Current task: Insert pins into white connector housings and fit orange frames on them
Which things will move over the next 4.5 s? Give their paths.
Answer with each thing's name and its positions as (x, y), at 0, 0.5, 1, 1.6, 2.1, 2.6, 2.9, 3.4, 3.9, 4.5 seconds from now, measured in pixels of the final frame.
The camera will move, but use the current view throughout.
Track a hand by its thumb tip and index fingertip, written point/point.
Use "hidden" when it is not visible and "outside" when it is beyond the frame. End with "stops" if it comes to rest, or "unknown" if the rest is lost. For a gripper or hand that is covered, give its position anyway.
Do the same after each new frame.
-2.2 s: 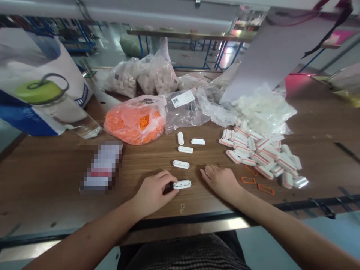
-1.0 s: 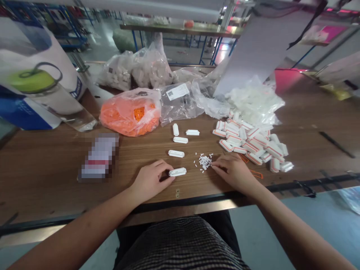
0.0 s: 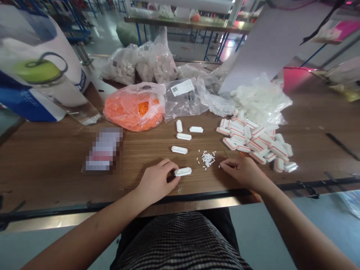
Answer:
right hand: (222, 164)/(221, 169) (221, 166)/(220, 169) (194, 168)/(193, 174) (191, 171)/(189, 174) (191, 176)/(187, 174) (218, 150)/(217, 155) (215, 151)/(215, 156) (193, 171)/(194, 176) (192, 173)/(191, 178) (190, 177)/(187, 177)

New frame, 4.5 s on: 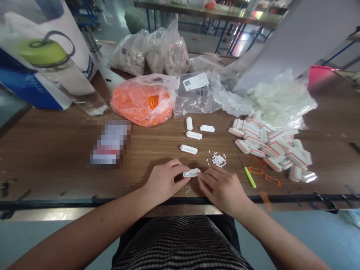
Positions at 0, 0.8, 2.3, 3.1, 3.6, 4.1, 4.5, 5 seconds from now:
green-handled metal pick: (249, 175) (249, 175) (249, 175) (249, 175) (246, 171) (239, 163) (234, 151) (224, 167)
right hand: (200, 179)/(196, 179) (226, 149)/(225, 153) (201, 172)/(201, 177) (200, 180)/(194, 173) (243, 168)/(247, 172) (239, 162)/(241, 164) (224, 148)/(222, 148) (209, 156)/(210, 172)

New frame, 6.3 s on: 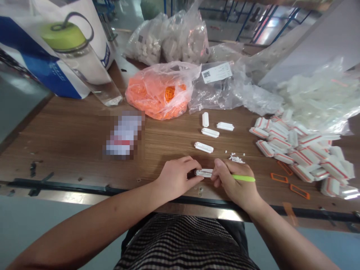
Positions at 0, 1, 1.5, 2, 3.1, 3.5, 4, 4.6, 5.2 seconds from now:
green-handled metal pick: (237, 177) (235, 176) (234, 179) (234, 180) (235, 184) (237, 183) (236, 184) (239, 184) (235, 185)

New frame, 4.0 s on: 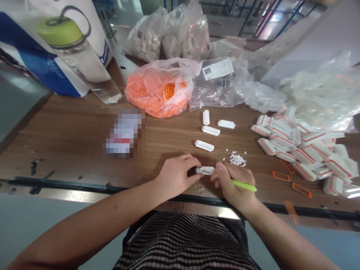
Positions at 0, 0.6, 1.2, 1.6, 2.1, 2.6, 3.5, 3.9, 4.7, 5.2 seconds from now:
green-handled metal pick: (236, 183) (239, 182) (236, 184) (240, 184) (237, 185) (240, 184) (239, 181) (238, 181) (238, 182) (243, 181)

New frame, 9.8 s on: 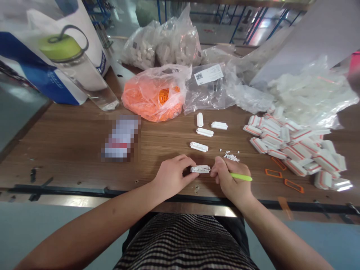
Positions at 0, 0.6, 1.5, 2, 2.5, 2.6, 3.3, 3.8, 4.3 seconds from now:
green-handled metal pick: (233, 175) (233, 176) (238, 179) (237, 180) (233, 177) (236, 181) (237, 181) (236, 183) (241, 180)
right hand: (217, 158)/(213, 177) (216, 158)/(213, 177) (219, 161)/(215, 180) (219, 162)/(215, 180) (217, 161)/(214, 179) (219, 162)/(214, 180) (219, 163)/(214, 180) (219, 164)/(213, 180) (223, 162)/(216, 178)

